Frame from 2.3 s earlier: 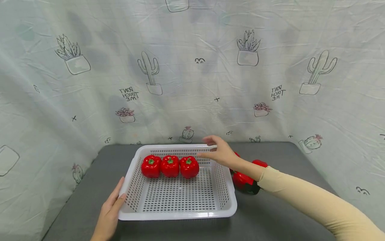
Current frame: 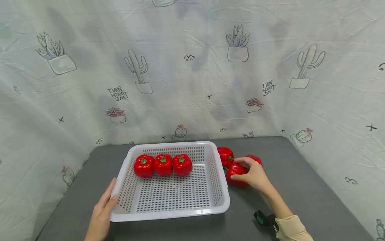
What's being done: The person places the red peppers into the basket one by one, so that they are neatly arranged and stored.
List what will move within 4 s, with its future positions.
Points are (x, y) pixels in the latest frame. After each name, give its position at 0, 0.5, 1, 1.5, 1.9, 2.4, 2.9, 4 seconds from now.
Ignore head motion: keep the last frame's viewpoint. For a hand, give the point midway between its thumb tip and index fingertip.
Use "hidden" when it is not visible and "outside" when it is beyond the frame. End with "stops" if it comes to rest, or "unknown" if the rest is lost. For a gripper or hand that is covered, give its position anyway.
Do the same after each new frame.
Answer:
red bell pepper: (237, 175) (236, 176) (236, 177) (236, 175) (238, 171) (239, 167) (241, 162) (178, 172)
right hand: (233, 170) (230, 172) (229, 175) (231, 171) (233, 167) (237, 162) (241, 159) (176, 170)

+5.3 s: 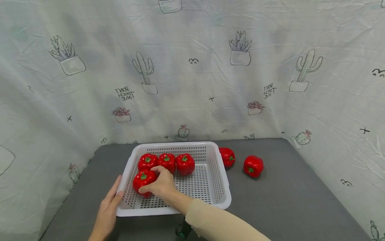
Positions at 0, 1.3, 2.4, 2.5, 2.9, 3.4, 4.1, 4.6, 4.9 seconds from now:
right hand: (143, 180) (153, 182) (252, 159) (254, 161) (256, 164) (252, 162) (251, 167) stops

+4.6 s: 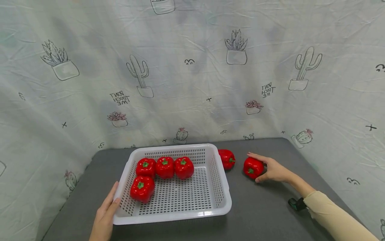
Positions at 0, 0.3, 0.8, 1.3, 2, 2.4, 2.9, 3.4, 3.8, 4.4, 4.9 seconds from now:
red bell pepper: (253, 168) (254, 167) (256, 164) (256, 158) (251, 164) (245, 166) (240, 166) (234, 166) (214, 172) (186, 180) (165, 183)
right hand: (251, 168) (251, 168) (254, 164) (254, 158) (249, 165) (243, 166) unknown

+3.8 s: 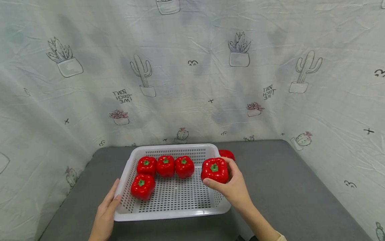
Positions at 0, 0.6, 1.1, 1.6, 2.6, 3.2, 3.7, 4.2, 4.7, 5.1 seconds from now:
red bell pepper: (215, 171) (188, 178) (166, 181) (164, 181) (164, 185) stops
right hand: (210, 171) (183, 178) (162, 180) (159, 181) (161, 183) (162, 183) (162, 183) (165, 179) (213, 154) (239, 155)

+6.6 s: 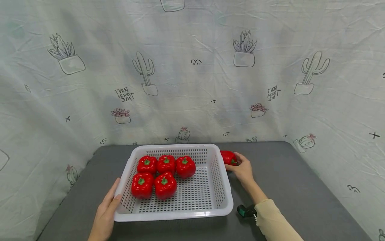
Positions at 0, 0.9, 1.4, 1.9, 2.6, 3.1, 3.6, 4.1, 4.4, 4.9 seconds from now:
red bell pepper: (229, 159) (232, 159) (234, 157) (236, 155) (227, 165) (206, 179) (196, 180) (193, 178) (191, 181) (190, 183)
right hand: (228, 160) (234, 158) (237, 157) (239, 154) (229, 163) (206, 178) (193, 179) (189, 177) (188, 180) (186, 182)

